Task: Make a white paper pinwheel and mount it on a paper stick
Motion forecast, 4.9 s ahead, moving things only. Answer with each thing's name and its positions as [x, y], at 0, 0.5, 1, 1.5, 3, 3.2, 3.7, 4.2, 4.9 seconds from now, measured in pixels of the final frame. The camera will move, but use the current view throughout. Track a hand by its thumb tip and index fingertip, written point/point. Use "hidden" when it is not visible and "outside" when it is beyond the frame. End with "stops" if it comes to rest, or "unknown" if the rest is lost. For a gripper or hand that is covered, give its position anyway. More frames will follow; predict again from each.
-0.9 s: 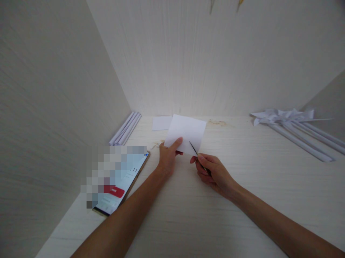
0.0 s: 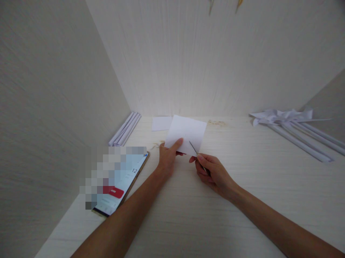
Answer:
white paper square: [186, 135] [187, 136] [189, 136] [189, 136] [189, 136] [186, 133] [192, 135] [175, 128] [177, 127]
small metal thread snips: [198, 157] [199, 156] [199, 156] [198, 156] [198, 157] [197, 157] [217, 149] [205, 150] [197, 157]
right hand: [194, 154]/[192, 161] [195, 154]/[192, 161] [195, 154]/[195, 162] [195, 154]/[192, 162] [193, 156]/[192, 162] [188, 160]/[192, 167] [204, 149]/[207, 155] [205, 147]/[197, 151] [196, 154]/[191, 161]

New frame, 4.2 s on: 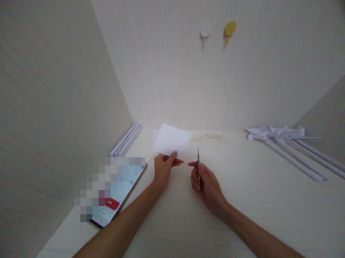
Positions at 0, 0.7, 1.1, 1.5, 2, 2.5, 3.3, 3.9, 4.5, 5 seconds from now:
small metal thread snips: [198, 164] [190, 171] stops
left hand: [178, 151]/[178, 156] [180, 153]/[181, 155] [181, 153]/[181, 155] [181, 153]/[181, 154] [181, 155]/[181, 153] [182, 155]/[181, 154] [182, 155]/[181, 156] [182, 155]/[182, 155] [182, 155]/[182, 156] [184, 157]/[182, 157]
right hand: [198, 162]/[191, 165] [188, 168]/[185, 175] stops

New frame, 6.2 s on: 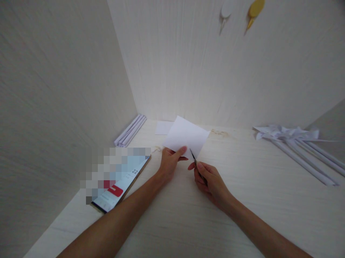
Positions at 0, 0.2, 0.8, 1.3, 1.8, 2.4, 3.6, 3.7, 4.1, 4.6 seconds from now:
white paper square: [187, 138] [188, 139] [188, 140] [187, 141] [187, 141] [189, 142] [190, 144] [190, 143] [188, 142] [188, 140]
small metal thread snips: [196, 164] [196, 164] [198, 164] [198, 164] [198, 164] [198, 164] [199, 164] [199, 164] [198, 164] [208, 160]
right hand: [194, 161]/[191, 168] [195, 161]/[191, 168] [195, 161]/[192, 169] [196, 162]/[192, 169] [195, 161]/[191, 169] [195, 161]/[191, 168] [197, 161]/[193, 169] [197, 161]/[193, 169] [196, 161]/[193, 169] [196, 161]/[199, 167]

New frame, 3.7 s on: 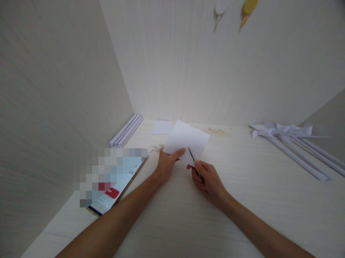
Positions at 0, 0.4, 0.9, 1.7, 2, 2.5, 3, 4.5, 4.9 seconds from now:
white paper square: [187, 143] [185, 141] [184, 139] [192, 143] [196, 147] [179, 135] [177, 132] [179, 136] [179, 136]
small metal thread snips: [196, 163] [195, 164] [205, 159] [213, 160] [228, 156] [196, 162] [193, 163] stops
left hand: [186, 149]/[183, 145] [185, 147]/[181, 144] [184, 146]/[180, 144] [183, 146]/[181, 147] [191, 155]/[189, 153] [184, 145]/[181, 148] stops
right hand: [194, 160]/[190, 168] [193, 161]/[190, 168] [193, 160]/[196, 166] [195, 160]/[204, 169] [213, 151]/[217, 160] [195, 159]/[188, 164] [192, 160]/[187, 167] [191, 161]/[188, 171] [191, 162]/[188, 171]

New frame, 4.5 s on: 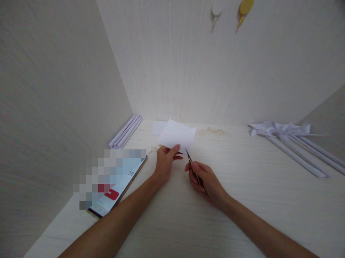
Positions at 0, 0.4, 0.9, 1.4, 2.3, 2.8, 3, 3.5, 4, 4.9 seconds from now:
white paper square: [177, 136] [178, 136] [178, 136] [178, 136] [182, 140] [182, 139] [183, 140] [183, 139] [187, 141] [188, 141]
left hand: [181, 145]/[180, 147] [181, 145]/[180, 147] [182, 146]/[180, 148] [182, 146]/[181, 148] [187, 149]/[185, 150] [187, 150]/[186, 150] [183, 146]/[180, 145] [182, 145]/[179, 143] [186, 148]/[183, 144] [187, 149]/[184, 145]

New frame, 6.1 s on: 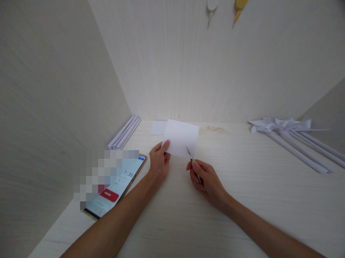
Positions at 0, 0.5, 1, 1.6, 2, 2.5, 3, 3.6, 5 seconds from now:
white paper square: [181, 138] [174, 133] [172, 130] [175, 130] [177, 130] [177, 131] stops
left hand: [173, 141]/[169, 145] [177, 142]/[174, 145] [180, 143]/[181, 151] [180, 144]/[179, 151] [182, 145]/[182, 151] stops

